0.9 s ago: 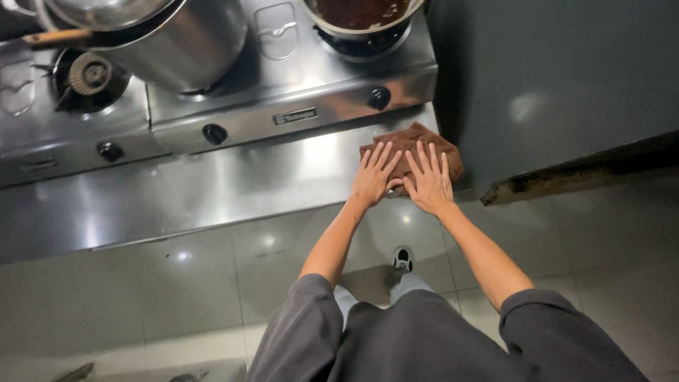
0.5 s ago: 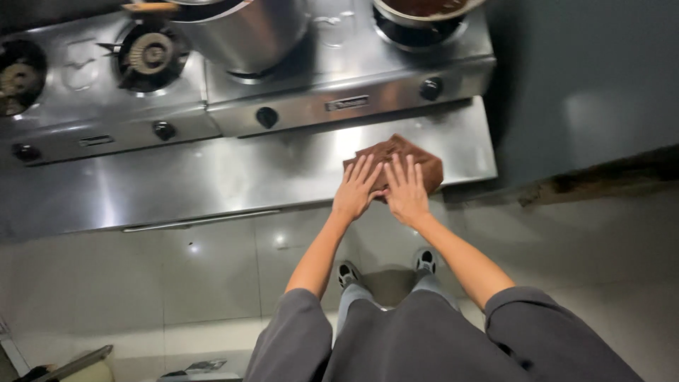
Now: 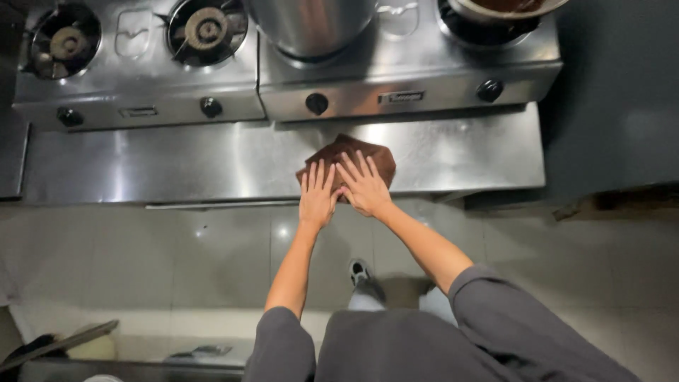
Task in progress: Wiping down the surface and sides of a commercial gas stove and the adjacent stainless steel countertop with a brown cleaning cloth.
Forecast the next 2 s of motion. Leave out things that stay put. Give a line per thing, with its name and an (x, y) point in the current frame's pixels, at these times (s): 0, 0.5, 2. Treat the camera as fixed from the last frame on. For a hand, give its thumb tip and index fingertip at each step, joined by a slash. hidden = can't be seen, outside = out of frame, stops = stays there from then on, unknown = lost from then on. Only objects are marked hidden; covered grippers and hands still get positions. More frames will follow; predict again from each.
brown cleaning cloth: (348, 167) (477, 166) (407, 61)
left hand: (342, 190)/(333, 163) (466, 188)/(463, 159) (396, 83)/(391, 64)
right hand: (340, 189)/(338, 162) (469, 186)/(473, 159) (413, 97)/(405, 65)

